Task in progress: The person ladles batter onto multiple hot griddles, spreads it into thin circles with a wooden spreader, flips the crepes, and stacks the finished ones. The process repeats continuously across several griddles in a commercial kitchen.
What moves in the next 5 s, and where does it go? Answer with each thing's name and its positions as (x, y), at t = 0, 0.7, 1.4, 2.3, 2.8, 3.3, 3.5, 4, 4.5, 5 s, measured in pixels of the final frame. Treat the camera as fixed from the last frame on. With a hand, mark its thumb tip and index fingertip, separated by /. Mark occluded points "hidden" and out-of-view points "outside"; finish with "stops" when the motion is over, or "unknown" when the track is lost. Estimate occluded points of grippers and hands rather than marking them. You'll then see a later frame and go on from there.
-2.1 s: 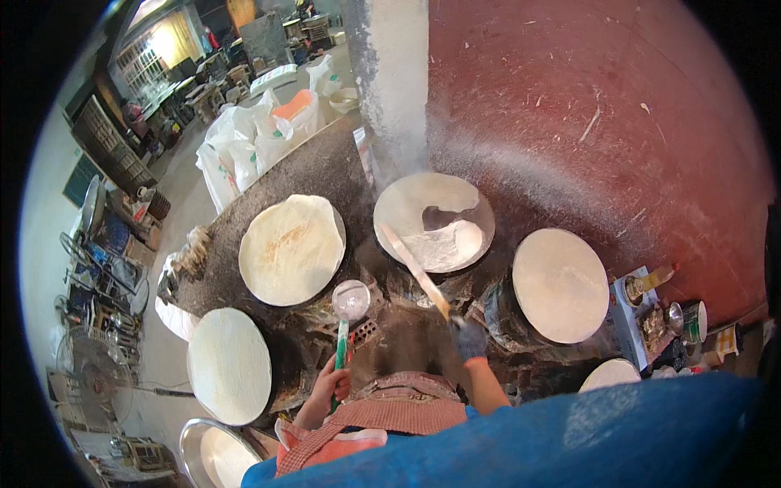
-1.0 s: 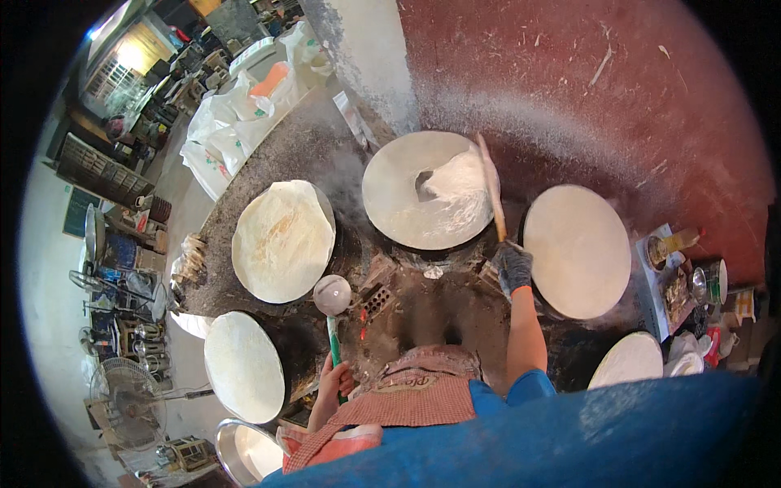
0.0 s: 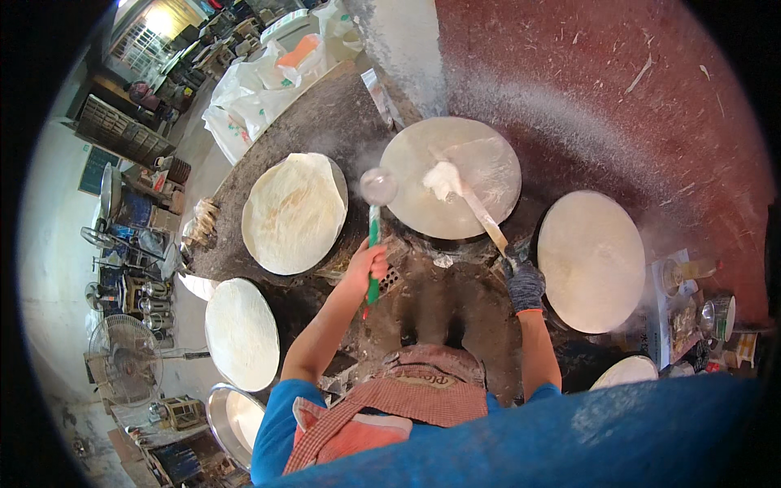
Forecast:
green-handled metal ladle: (375, 220) (382, 267) (342, 344) (315, 356) (330, 367) (470, 392) (504, 410) (484, 414) (487, 419) (441, 436)
long wooden spreader: (481, 213) (428, 242) (394, 161) (322, 140) (470, 137) hidden (719, 424) (670, 397) (678, 392) (678, 315)
large browned crepe: (294, 213) (294, 213) (294, 213) (312, 206) (411, 227) (674, 442) (661, 442) (661, 442) (661, 442) hidden
left hand: (385, 248)/(376, 244) (376, 290)/(386, 286) (342, 361)/(350, 357) (315, 373)/(322, 373) (330, 384)/(332, 387) (449, 400)/(462, 406) (479, 416)/(490, 424) (482, 415)/(486, 422) (477, 425)/(474, 434) (435, 444)/(440, 452)
right hand: (513, 266)/(516, 253) (485, 313)/(490, 306) (404, 219)/(405, 216) (330, 215)/(338, 213) (443, 243)/(449, 235) unknown

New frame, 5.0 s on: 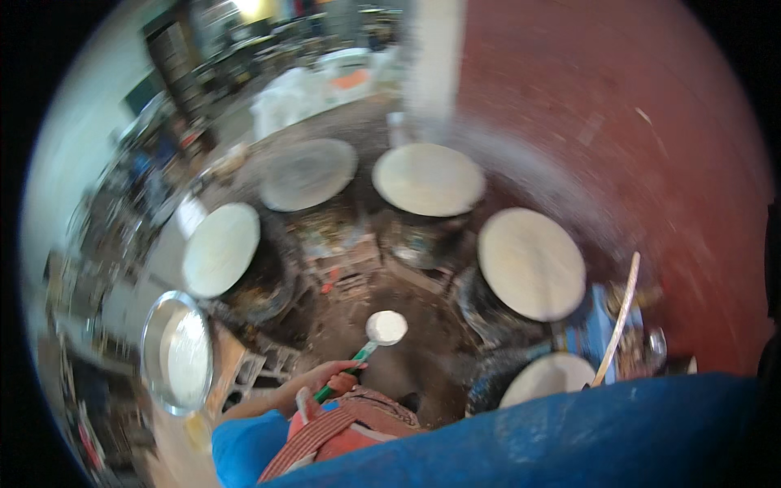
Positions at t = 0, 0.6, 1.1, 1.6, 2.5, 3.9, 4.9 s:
green-handled metal ladle: (365, 351) (249, 289) (241, 310) (233, 328) (192, 376) (144, 353) (285, 173)
long wooden spreader: (620, 323) (378, 154) (339, 177) (249, 211) (204, 344) (190, 331) (375, 191)
left hand: (357, 362)/(359, 369) (244, 311)/(251, 307) (244, 327)/(251, 316) (241, 341)/(243, 329) (196, 377)/(199, 380) (152, 367)/(152, 363) (286, 185)/(284, 191)
right hand: (586, 389)/(592, 393) (382, 207)/(388, 208) (348, 209)/(352, 212) (286, 232)/(289, 226) (220, 323)/(227, 315) (220, 324)/(225, 318) (407, 234)/(416, 232)

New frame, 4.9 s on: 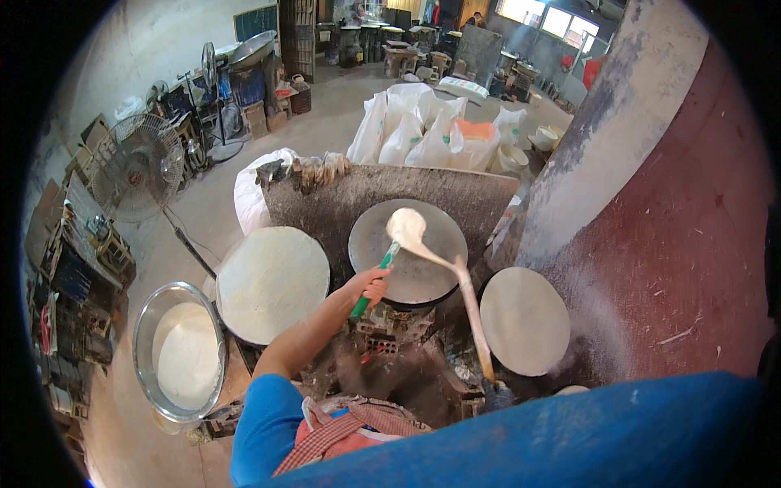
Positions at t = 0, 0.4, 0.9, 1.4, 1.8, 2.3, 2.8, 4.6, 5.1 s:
green-handled metal ladle: (390, 254) (402, 223) (368, 209) (330, 291) (330, 297) (330, 308) (326, 319) (306, 341) (285, 343)
long wooden spreader: (473, 317) (446, 260) (425, 238) (436, 244) (418, 239) (403, 246) (416, 235) (433, 301) (384, 298)
left hand: (385, 269)/(381, 277) (393, 248)/(396, 228) (360, 243)/(357, 219) (320, 327)/(317, 305) (326, 335)/(318, 313) (328, 346)/(317, 321) (324, 359)/(314, 334) (300, 388)/(293, 365) (278, 386)/(277, 360)
right hand: (485, 385)/(491, 382) (459, 314)/(463, 307) (440, 286)/(442, 284) (435, 286)/(436, 286) (438, 287)/(436, 284) (444, 272)/(442, 272) (443, 266)/(443, 266) (494, 311)/(490, 313) (394, 357)/(402, 356)

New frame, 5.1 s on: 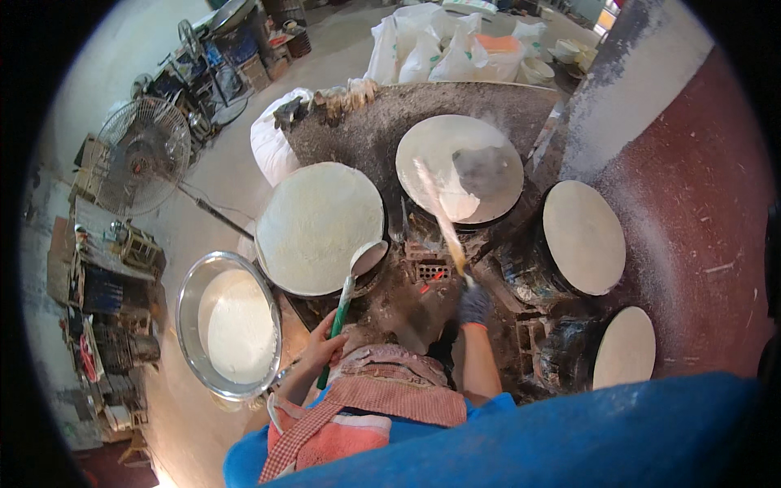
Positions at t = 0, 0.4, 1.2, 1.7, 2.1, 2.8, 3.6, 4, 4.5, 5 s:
green-handled metal ladle: (348, 289) (347, 291) (376, 270) (386, 265) (375, 274) (371, 253) (397, 225) (411, 240) (415, 339) (485, 402)
long wooden spreader: (443, 222) (439, 217) (487, 229) (506, 158) (457, 174) (483, 162) (455, 226) (475, 222) hidden hidden
left hand: (348, 340)/(340, 311) (350, 343)/(341, 312) (382, 318)/(373, 290) (395, 316)/(382, 291) (381, 321)/(372, 296) (376, 286)/(371, 275) (409, 244)/(411, 241) (399, 264)/(414, 261) (396, 358)/(414, 359) (464, 411)/(477, 416)
right hand: (461, 284)/(469, 281) (465, 271)/(467, 268) (500, 261)/(503, 262) (519, 217)/(521, 214) (493, 220)/(493, 219) (512, 214)/(514, 213) (495, 292)/(500, 286) (496, 283)/(505, 279) (571, 474)/(569, 468) (551, 457)/(551, 454)

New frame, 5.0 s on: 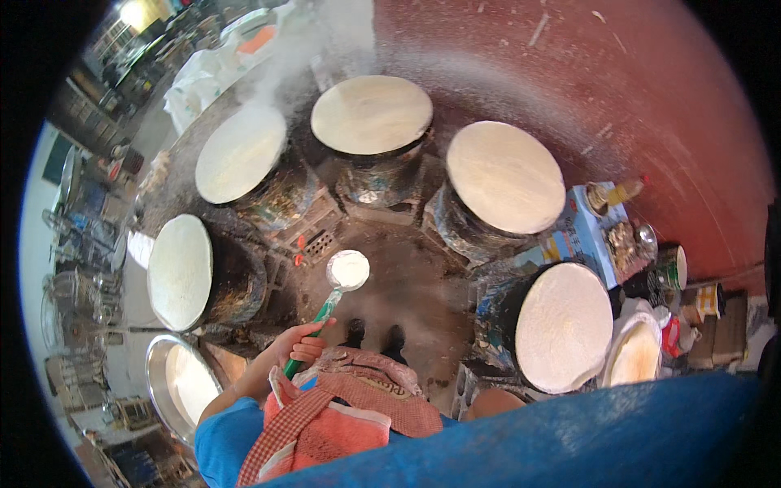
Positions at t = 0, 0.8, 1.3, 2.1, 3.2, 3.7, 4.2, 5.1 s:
green-handled metal ladle: (331, 303) (333, 289) (355, 298) (342, 120) (321, 209) (423, 319) (409, 333) (409, 310)
long wooden spreader: hidden outside (625, 285) (405, 156) (414, 187) (513, 349) (543, 310) (574, 355)
left hand: (318, 323)/(335, 320) (307, 313)/(324, 310) (344, 320)/(358, 316) (348, 132)/(343, 133) (309, 231)/(321, 224) (401, 327)/(419, 331) (386, 343)/(400, 347) (387, 318)/(404, 322)
right hand: (479, 315)/(479, 311) (490, 441)/(493, 432) (493, 379)/(494, 369) (423, 218)/(428, 210) (421, 256)/(433, 252) (479, 409)/(488, 409) (496, 369)/(502, 365) (503, 382)/(510, 378)

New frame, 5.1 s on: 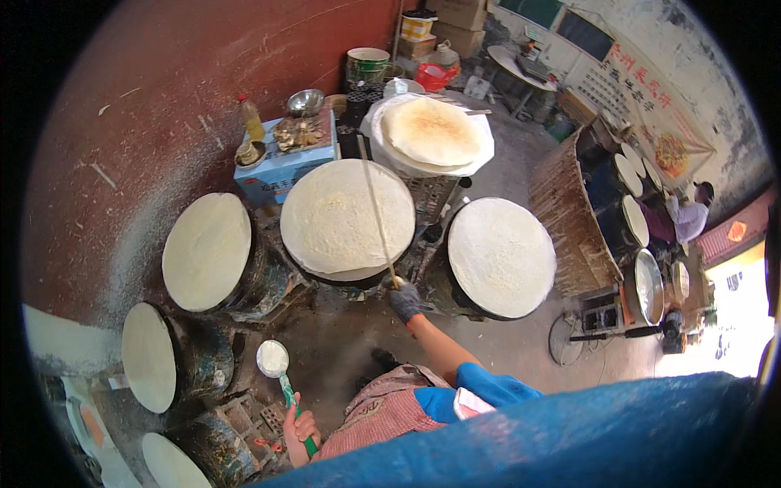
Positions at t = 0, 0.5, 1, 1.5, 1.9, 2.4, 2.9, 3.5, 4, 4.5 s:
green-handled metal ladle: (287, 388) (286, 403) (309, 419) (345, 461) outside outside outside (321, 467) (307, 441) (395, 404)
long wooden spreader: (378, 212) (300, 227) (322, 297) (292, 343) (291, 462) (295, 469) (324, 417) (296, 379) (342, 354) (544, 257)
left hand: (292, 408)/(297, 394) (293, 422)/(296, 410) (324, 436)/(323, 424) (353, 459)/(372, 469) outside outside outside (338, 478)/(332, 470) (315, 457)/(317, 448) (392, 421)/(404, 411)
right hand: (390, 293)/(389, 285) (336, 301)/(332, 295) (377, 342)/(378, 342) (364, 343)/(361, 335) (336, 431)/(326, 425) (330, 439)/(324, 434) (363, 392)/(358, 382) (353, 381)/(353, 367) (400, 387)/(403, 372) (532, 319)/(534, 320)

